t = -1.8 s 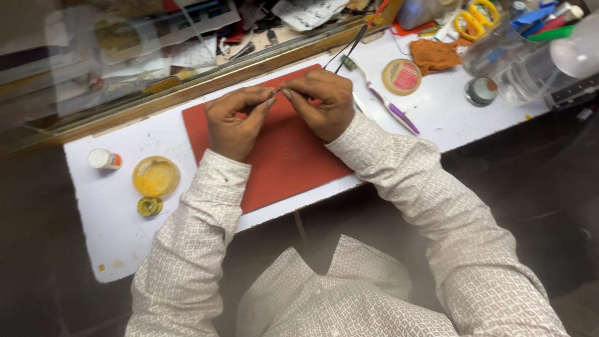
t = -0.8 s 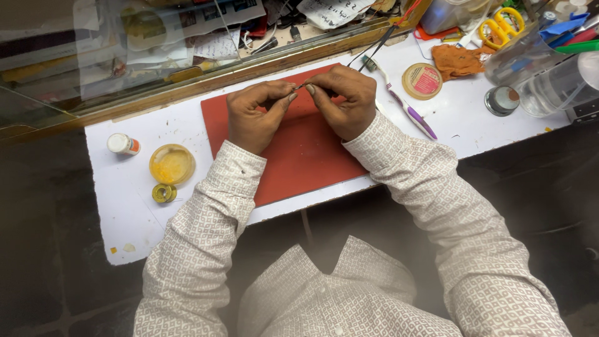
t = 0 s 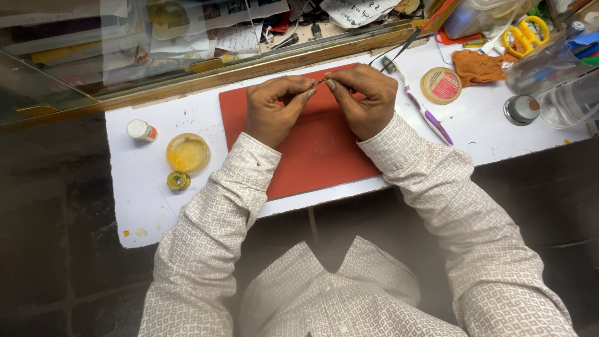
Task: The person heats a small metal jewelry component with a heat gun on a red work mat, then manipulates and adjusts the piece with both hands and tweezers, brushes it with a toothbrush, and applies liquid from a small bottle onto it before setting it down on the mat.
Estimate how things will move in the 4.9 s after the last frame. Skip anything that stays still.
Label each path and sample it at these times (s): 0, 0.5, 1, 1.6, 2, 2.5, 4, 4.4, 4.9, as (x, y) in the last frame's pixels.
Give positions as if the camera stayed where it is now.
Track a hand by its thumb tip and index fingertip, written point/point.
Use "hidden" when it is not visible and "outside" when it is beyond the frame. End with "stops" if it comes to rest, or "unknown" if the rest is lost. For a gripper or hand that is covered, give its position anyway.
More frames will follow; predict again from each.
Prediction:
small metallic circuit board piece: (317, 83) (317, 84) (318, 85) (319, 85) (318, 85) (318, 85) (310, 87) (295, 76) (296, 78)
red and black wire leads: (406, 45) (404, 43) (397, 46) (394, 49) (396, 48) (391, 49) (404, 46) (398, 53) (402, 53)
left hand: (311, 92)/(310, 86) (311, 92)/(310, 87) (311, 93)/(313, 86) (312, 94)/(313, 87) (312, 93)/(311, 87) (311, 94)/(312, 87) (308, 90)/(307, 87) (295, 80)/(292, 76) (296, 81)/(294, 78)
right hand: (330, 81)/(329, 74) (329, 84)/(326, 77) (330, 80)/(328, 78) (334, 79)/(330, 78) (333, 78)/(330, 74) (333, 79)/(328, 78) (331, 81)/(329, 77) (320, 93)/(321, 89) (327, 87)/(329, 84)

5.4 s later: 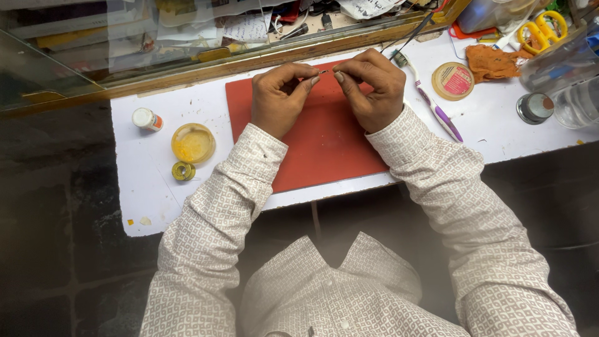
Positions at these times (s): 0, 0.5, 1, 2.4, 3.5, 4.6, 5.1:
purple and white toothbrush: (429, 100) (429, 100) (429, 100) (429, 100) (362, 116) (356, 115) (354, 116)
red and black wire leads: (414, 35) (416, 34) (421, 33) hidden (484, 39) stops
right hand: (338, 73)/(338, 67) (339, 73)/(339, 67) (341, 74)/(340, 68) (375, 52)/(376, 53) (378, 136)/(375, 116) (373, 139)/(364, 115) (372, 137)/(364, 113)

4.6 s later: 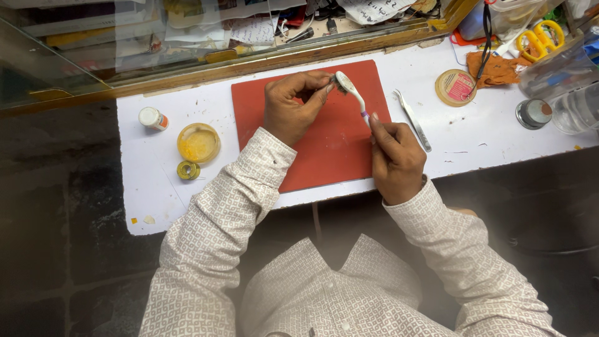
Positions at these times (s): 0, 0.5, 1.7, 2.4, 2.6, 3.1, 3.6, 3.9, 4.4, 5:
purple and white toothbrush: (365, 115) (363, 115) (365, 115) (363, 116) (363, 116) (365, 114) (366, 115) (363, 117) (365, 115) (390, 108)
right hand: (379, 140)/(371, 116) (378, 138)/(371, 114) (378, 139)/(371, 116) (377, 138)/(371, 116) (377, 139)/(372, 115) (378, 138)/(372, 115) (379, 138)/(372, 116) (378, 138)/(372, 116) (378, 139)/(371, 116) (390, 135)/(393, 111)

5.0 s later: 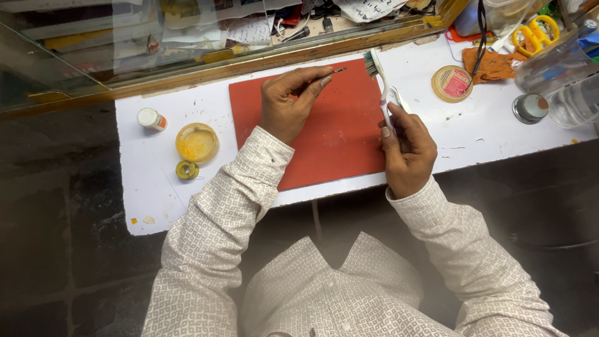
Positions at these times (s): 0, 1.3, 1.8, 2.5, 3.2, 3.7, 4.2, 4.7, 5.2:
purple and white toothbrush: (385, 103) (378, 104) (374, 106) (358, 113) (370, 108) (387, 101) (381, 103) (370, 109) (357, 113)
left hand: (324, 81)/(327, 71) (322, 82)/(325, 65) (323, 83)/(323, 64) (326, 86)/(331, 68) (324, 84)/(329, 66) (323, 81)/(327, 63) (326, 85)/(329, 62) (319, 73)/(328, 74) (319, 75)/(334, 84)
right hand: (386, 130)/(388, 106) (382, 130)/(382, 108) (380, 130)/(379, 109) (376, 138)/(366, 112) (381, 134)/(376, 110) (389, 129)/(392, 105) (385, 130)/(388, 107) (379, 133)/(381, 111) (372, 138)/(364, 114)

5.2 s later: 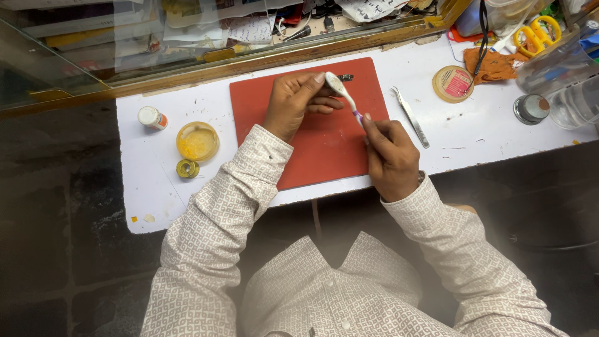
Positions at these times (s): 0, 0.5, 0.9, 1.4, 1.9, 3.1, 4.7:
small metallic circuit board piece: (340, 79) (330, 77) (330, 77) (331, 80) (317, 93) (324, 124) (323, 137)
purple and white toothbrush: (358, 113) (363, 111) (362, 110) (359, 113) (390, 94) (413, 97) (413, 97)
left hand: (319, 74)/(335, 83) (317, 74)/(327, 77) (317, 74)/(328, 81) (319, 76)/(330, 83) (303, 82)/(307, 93) (329, 146)/(326, 124) outside
right hand: (372, 138)/(364, 114) (378, 136)/(372, 111) (378, 137)/(370, 111) (379, 139)/(369, 113) (395, 123)/(395, 99) (395, 127)/(404, 99) (442, 156)/(436, 139)

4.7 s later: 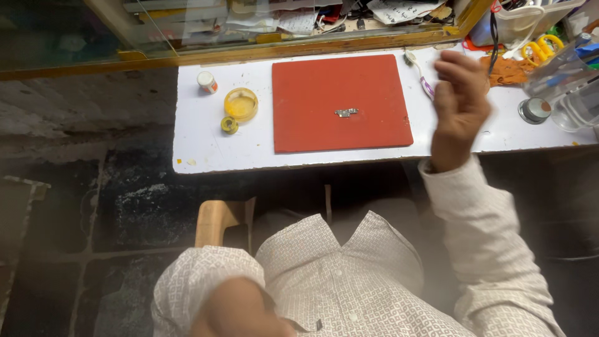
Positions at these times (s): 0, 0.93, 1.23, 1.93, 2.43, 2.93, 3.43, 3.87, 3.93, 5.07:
round lid with pink label: (468, 85) (468, 85) (468, 85) (468, 85) (467, 84) (522, 35) (280, 100) (250, 105) (250, 105) (254, 66)
round tub of yellow paste: (241, 104) (241, 104) (241, 104) (241, 104) (241, 104) (249, 103) (248, 103) (247, 108) (246, 108) (250, 71)
right hand: (441, 82)/(437, 67) outside outside (598, 92)/outside (465, 90)/(469, 63) (497, 41)/(520, 11) (268, 114)/(267, 76) (243, 122)/(232, 102) (242, 121)/(232, 103) (245, 84)/(233, 63)

